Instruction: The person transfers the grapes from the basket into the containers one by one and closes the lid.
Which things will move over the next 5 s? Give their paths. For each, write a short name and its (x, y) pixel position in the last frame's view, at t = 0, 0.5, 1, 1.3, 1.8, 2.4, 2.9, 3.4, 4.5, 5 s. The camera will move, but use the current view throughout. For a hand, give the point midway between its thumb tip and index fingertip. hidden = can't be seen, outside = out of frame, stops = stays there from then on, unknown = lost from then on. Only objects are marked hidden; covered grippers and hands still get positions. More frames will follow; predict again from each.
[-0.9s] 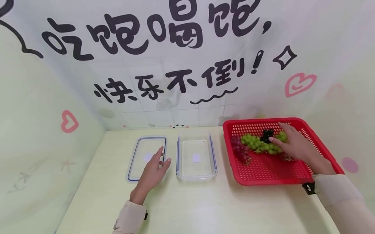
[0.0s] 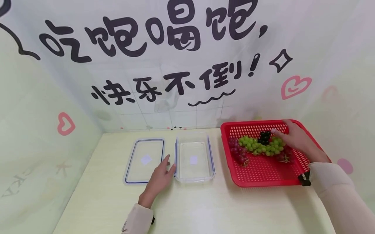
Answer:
bunch of green grapes: (272, 148) (272, 148) (272, 148) (272, 148) (272, 148) (272, 148) (273, 146) (273, 142) (274, 133) (274, 129)
right hand: (270, 126) (273, 126) (270, 132) (269, 134) (266, 136) (267, 137) (271, 132) (274, 127) (277, 119) (278, 116)

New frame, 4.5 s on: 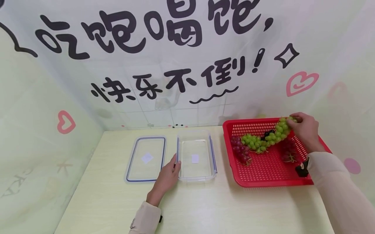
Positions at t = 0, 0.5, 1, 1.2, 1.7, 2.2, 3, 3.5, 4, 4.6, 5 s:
bunch of green grapes: (279, 133) (279, 128) (277, 125) (276, 123) (271, 121) (265, 118) (252, 117) (244, 119) (236, 121) (224, 126) (216, 130)
right hand: (282, 117) (283, 114) (282, 111) (281, 110) (277, 107) (272, 105) (258, 104) (250, 105) (241, 106) (226, 112) (218, 115)

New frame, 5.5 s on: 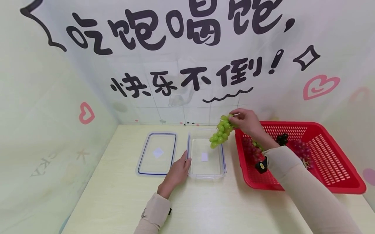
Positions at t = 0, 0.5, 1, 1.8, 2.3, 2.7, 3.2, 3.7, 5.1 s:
bunch of green grapes: (221, 132) (216, 135) (209, 137) (203, 140) (201, 143) (201, 147) stops
right hand: (223, 117) (216, 119) (210, 121) (202, 126) (200, 130) (199, 133) (199, 136) (200, 135) (204, 124)

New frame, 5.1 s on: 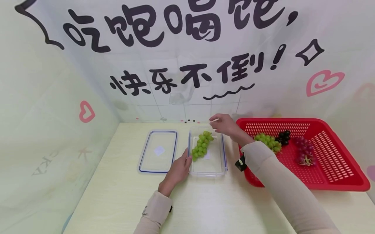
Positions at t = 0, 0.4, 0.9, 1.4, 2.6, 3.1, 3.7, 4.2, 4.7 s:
right hand: (204, 122) (209, 119) (216, 118) (221, 118) (236, 121) (242, 122) (246, 124) (250, 126) (255, 127)

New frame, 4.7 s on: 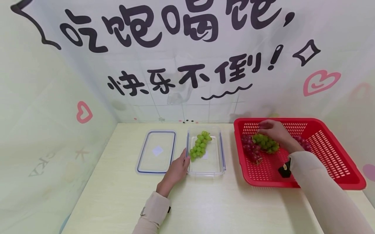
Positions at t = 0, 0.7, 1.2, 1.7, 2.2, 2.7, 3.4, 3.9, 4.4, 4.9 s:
bunch of green grapes: (266, 144) (266, 144) (266, 144) (266, 144) (264, 142) (263, 142) (263, 142) (263, 141) (263, 135) (263, 131)
right hand: (253, 127) (256, 131) (257, 133) (255, 136) (254, 140) (254, 141) (255, 142) (257, 141) (260, 134) (259, 129)

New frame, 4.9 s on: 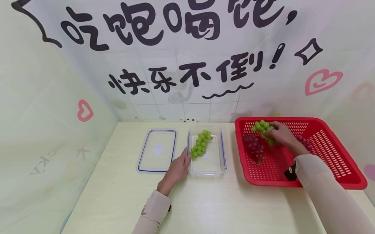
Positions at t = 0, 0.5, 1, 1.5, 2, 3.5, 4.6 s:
bunch of green grapes: (264, 131) (262, 128) (257, 127) (254, 125) (250, 124) (238, 126) (229, 126)
right hand: (260, 129) (257, 126) (254, 124) (250, 123) (246, 122) (234, 123) (226, 122)

